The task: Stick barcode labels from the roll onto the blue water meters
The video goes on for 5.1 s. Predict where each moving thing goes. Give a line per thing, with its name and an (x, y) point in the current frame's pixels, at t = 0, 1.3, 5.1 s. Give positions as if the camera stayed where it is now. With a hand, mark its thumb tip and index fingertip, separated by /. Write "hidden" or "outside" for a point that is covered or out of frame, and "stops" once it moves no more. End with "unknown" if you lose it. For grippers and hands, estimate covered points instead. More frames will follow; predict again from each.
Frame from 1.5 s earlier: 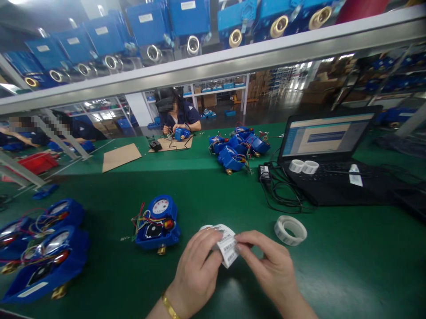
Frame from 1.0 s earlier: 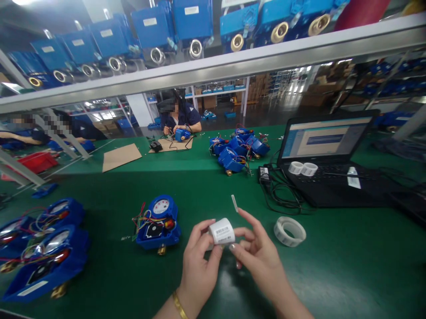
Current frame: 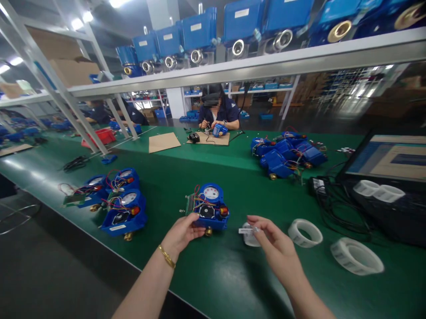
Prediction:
blue water meter: (210, 209) (214, 210) (154, 173)
blue water meter: (276, 163) (276, 163) (247, 167)
small white barcode label: (246, 231) (216, 213) (154, 176)
left hand: (200, 213)/(202, 218) (205, 211)/(213, 216) (192, 195)/(191, 194)
right hand: (255, 228)/(254, 233) (230, 207)/(227, 210) (241, 175)/(253, 167)

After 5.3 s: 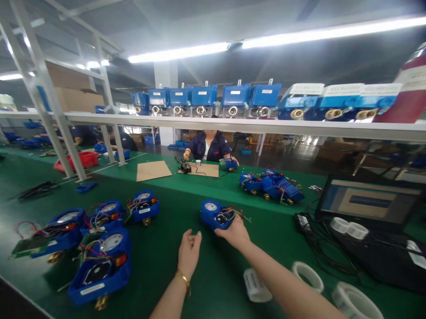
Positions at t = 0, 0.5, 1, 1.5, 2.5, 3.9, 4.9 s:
blue water meter: (218, 216) (178, 265) (181, 265) (182, 255) (185, 253) (181, 259) (181, 259)
barcode label roll: (357, 304) (357, 304) (357, 304) (357, 304) (357, 304) (357, 304) (357, 293)
left hand: (197, 233)/(191, 232) (163, 261)/(162, 256) (173, 284)/(182, 253) (199, 267)/(200, 274) (204, 272)/(200, 277) (268, 285)/(250, 259) (272, 292)/(262, 271)
right hand: (221, 229)/(233, 213) outside/(203, 303) outside/(214, 268) (228, 302)/(220, 272) outside outside/(373, 297) (378, 311)/(359, 290)

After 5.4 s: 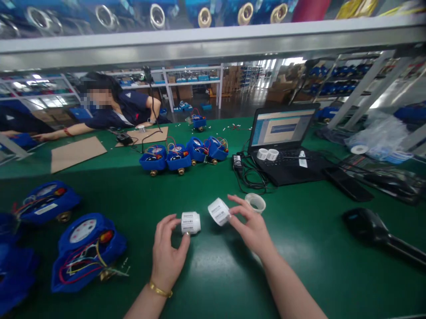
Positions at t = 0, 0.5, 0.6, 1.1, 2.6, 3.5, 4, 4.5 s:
barcode label roll: (219, 212) (195, 232) (195, 233) (195, 237) (194, 238) (187, 236) (201, 228) (195, 240)
small white barcode label: hidden hidden hidden hidden hidden (209, 234) (236, 192) (214, 195)
left hand: (185, 233)/(183, 222) (192, 238)/(196, 227) (190, 240)/(197, 229) (188, 241)/(192, 228) (193, 246)/(198, 234) (190, 245)/(194, 232) (197, 253)/(196, 242) (24, 291)/(4, 294)
right hand: (229, 215)/(228, 218) (197, 244)/(199, 237) (197, 244)/(199, 237) (199, 243)/(203, 239) (214, 235)/(210, 231) (216, 232)/(218, 237) (218, 233)/(235, 202) (208, 236)/(214, 208)

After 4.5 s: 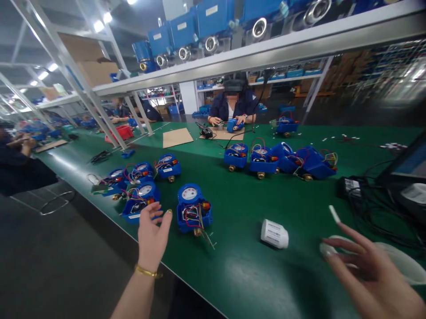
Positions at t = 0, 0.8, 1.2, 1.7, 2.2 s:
blue water meter: (194, 209) (211, 217) (209, 212) stops
small white barcode label: (334, 214) (224, 219) (216, 213) stops
left hand: (171, 209)/(161, 204) (199, 210)/(206, 213) (199, 205)/(206, 207) stops
right hand: (320, 255)/(325, 228) (234, 215)/(234, 221) (225, 207)/(223, 212) (223, 204)/(221, 209) (223, 204)/(221, 209)

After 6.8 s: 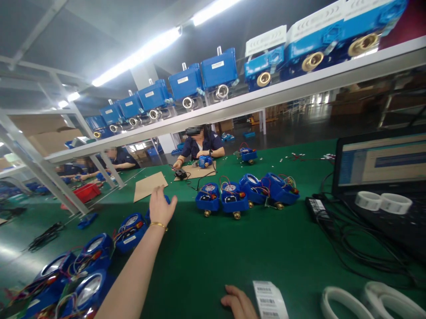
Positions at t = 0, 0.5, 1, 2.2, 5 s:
blue water meter: (208, 198) (209, 199) (192, 265) outside (178, 286)
barcode label roll: (396, 303) (396, 303) (396, 303) (396, 303) (372, 301)
left hand: (176, 196)/(166, 187) (200, 197)/(202, 202) (176, 256)/(178, 268) outside/(171, 318) unknown

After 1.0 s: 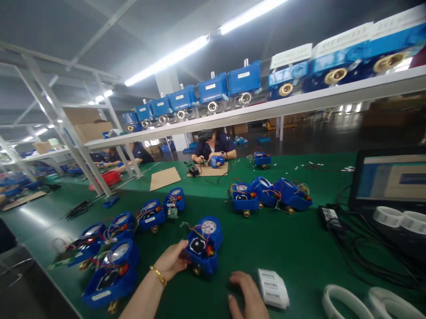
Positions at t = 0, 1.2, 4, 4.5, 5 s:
blue water meter: (204, 245) (200, 293) (191, 260) stops
barcode label roll: (396, 306) (396, 306) (372, 299) (278, 282) (280, 291)
left hand: (190, 237)/(190, 247) (181, 293)/(183, 284) unknown

